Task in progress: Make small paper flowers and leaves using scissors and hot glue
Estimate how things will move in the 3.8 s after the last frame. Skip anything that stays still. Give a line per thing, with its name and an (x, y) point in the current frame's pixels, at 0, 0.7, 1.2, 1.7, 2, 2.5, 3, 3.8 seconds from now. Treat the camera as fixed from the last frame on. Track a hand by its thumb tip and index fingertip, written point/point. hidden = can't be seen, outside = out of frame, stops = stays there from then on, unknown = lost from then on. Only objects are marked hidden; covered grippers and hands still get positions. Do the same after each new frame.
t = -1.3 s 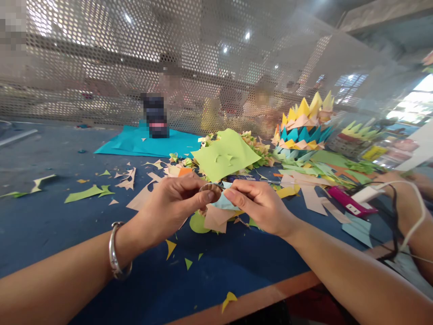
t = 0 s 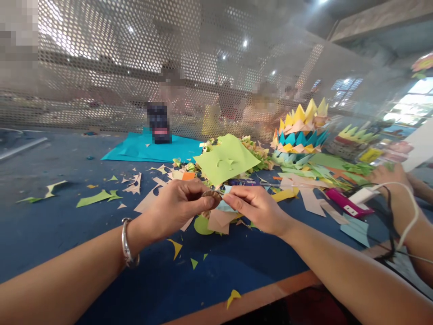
red-handled scissors: (222, 193) (220, 193) (233, 180) (240, 178) (235, 191) (232, 197) (232, 197) (228, 203)
light blue paper circle: (212, 198) (211, 200) (198, 208) (188, 223) stops
left hand: (217, 201)/(215, 213) (216, 203)/(213, 214) (206, 198)/(200, 196) (198, 203)/(186, 210) (194, 207)/(181, 213) (192, 210)/(189, 210) (205, 224)/(201, 217) (205, 217)/(200, 220)
right hand: (223, 198)/(241, 212) (222, 196)/(241, 211) (231, 182)/(247, 197) (230, 181)/(245, 193) (221, 202)/(238, 200) (226, 207)/(237, 204) (225, 208)/(235, 205) (223, 216)/(229, 208)

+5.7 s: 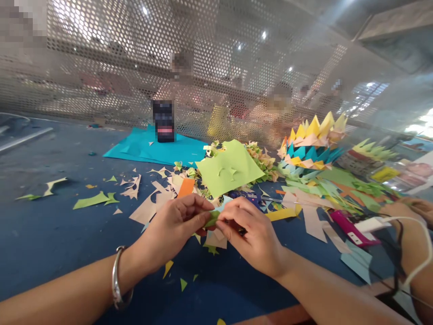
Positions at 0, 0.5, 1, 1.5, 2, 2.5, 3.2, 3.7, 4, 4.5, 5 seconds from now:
green paper circle: (212, 218) (212, 225) (212, 225) (213, 223) (216, 224) (215, 227) (214, 226) (212, 227) (211, 227) (204, 220) (205, 216)
left hand: (216, 215)/(213, 213) (220, 231)/(219, 219) (216, 233)/(215, 219) (216, 231)/(213, 221) (214, 230)/(212, 223) (215, 233)/(214, 226) (214, 236)/(212, 233) (210, 229)/(211, 236) (211, 232)/(205, 235) (204, 212)/(198, 214) (206, 218)/(208, 207)
right hand: (220, 224)/(217, 227) (218, 226)/(223, 226) (214, 226)/(219, 220) (214, 226)/(219, 217) (214, 232)/(221, 230) (218, 233)/(226, 233) (218, 231)/(223, 230) (218, 234)/(221, 235) (223, 225)/(223, 227) (213, 228)/(206, 223) (214, 220)/(213, 225)

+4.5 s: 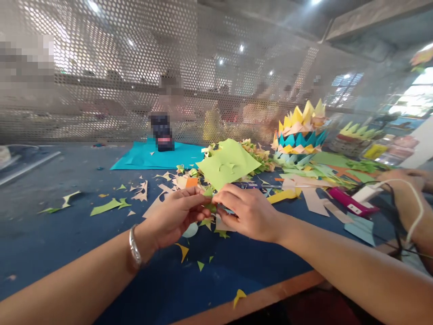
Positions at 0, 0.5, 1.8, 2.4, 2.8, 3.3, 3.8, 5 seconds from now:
green paper circle: (210, 202) (211, 195) (213, 194) (219, 193) (217, 194) (216, 195) (217, 195) (211, 230)
left hand: (209, 197)/(205, 197) (212, 197)/(213, 190) (222, 199)/(211, 195) (224, 202)/(218, 195) (221, 200)/(214, 197) (220, 201)/(217, 205) (216, 201)/(212, 209) (193, 226)/(192, 227)
right hand: (219, 207)/(213, 206) (219, 198)/(219, 202) (220, 202)/(218, 205) (219, 200)/(224, 203) (219, 200)/(224, 203) (218, 200)/(223, 203) (217, 201)/(224, 205) (216, 236)/(224, 235)

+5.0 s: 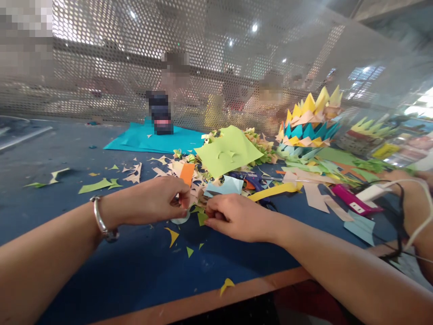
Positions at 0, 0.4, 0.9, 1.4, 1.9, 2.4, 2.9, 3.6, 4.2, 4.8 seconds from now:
light blue paper circle: (181, 218) (185, 213) (205, 195) (211, 190) (211, 185) (211, 185) (208, 189) (210, 187) (207, 188) (212, 189)
left hand: (184, 212)/(183, 213) (192, 207)/(191, 204) (211, 186)/(206, 192) (214, 185)/(211, 174) (212, 188)/(208, 175) (208, 188)/(204, 182) (202, 192)/(205, 182) (209, 188)/(212, 185) (208, 184)/(205, 190) (213, 189)/(213, 196)
right hand: (208, 224)/(216, 224) (206, 224)/(214, 220) (209, 200)/(208, 198) (210, 192)/(216, 193) (209, 191)/(216, 188) (210, 192)/(219, 193) (210, 195)/(216, 196) (213, 196)/(220, 198) (214, 196)/(212, 194) (213, 189)/(216, 192)

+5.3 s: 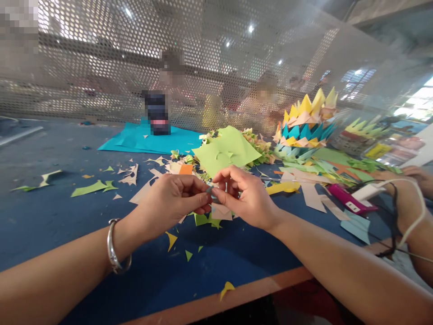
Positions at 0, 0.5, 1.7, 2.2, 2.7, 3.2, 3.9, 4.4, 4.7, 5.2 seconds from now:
green paper circle: (201, 219) (201, 219) (208, 194) (207, 191) (203, 203) (201, 188) (209, 193) (210, 195) (209, 198) (209, 199)
left hand: (212, 197)/(213, 200) (216, 198)/(209, 205) (205, 202)/(204, 200) (209, 193)/(207, 192) (214, 200)/(208, 198) (201, 182)/(198, 187) (214, 187)/(208, 193) (215, 186)/(209, 187) (215, 187)/(212, 189) (213, 189)/(212, 191)
right hand: (211, 193)/(214, 186) (211, 193)/(216, 193) (216, 187)/(223, 189) (218, 184)/(224, 188) (215, 190)/(222, 191) (219, 189)/(224, 190) (214, 196)/(219, 196) (214, 188)/(219, 188) (212, 191)/(220, 193) (211, 194)/(221, 195)

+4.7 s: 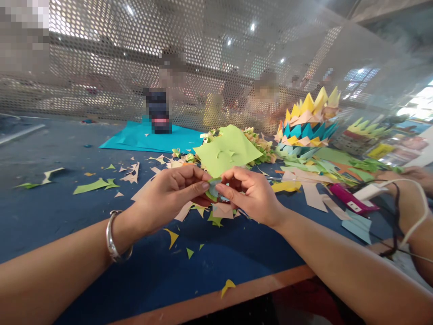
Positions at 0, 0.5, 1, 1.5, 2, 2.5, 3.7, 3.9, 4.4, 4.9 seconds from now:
red-handled scissors: (223, 198) (223, 198) (223, 198) (223, 198) (223, 198) (221, 201) (225, 211) stops
green paper circle: (210, 196) (210, 197) (211, 185) (213, 183) (201, 170) (196, 164) stops
blue hot glue gun: hidden hidden hidden hidden hidden hidden (255, 184) (253, 182) (276, 165) (282, 158)
yellow paper strip: (286, 186) (286, 186) (286, 186) (286, 186) (286, 186) (286, 186) (286, 186) (286, 186) (294, 200) (321, 185)
left hand: (216, 185)/(213, 187) (215, 187)/(214, 189) (214, 191)/(205, 177) (211, 193)/(212, 179) (197, 179)/(198, 174) (194, 173)/(194, 167) (195, 175)/(195, 169) (196, 175)/(195, 169) (196, 174)/(195, 169) (193, 173)/(193, 169)
right hand: (214, 189)/(221, 191) (212, 193)/(222, 194) (212, 190)/(222, 194) (217, 182)/(223, 191) (226, 192)/(232, 196) (231, 204)/(237, 206) (258, 195)/(276, 203) (248, 192)/(267, 195) (282, 173)/(283, 178) (283, 166)/(272, 168)

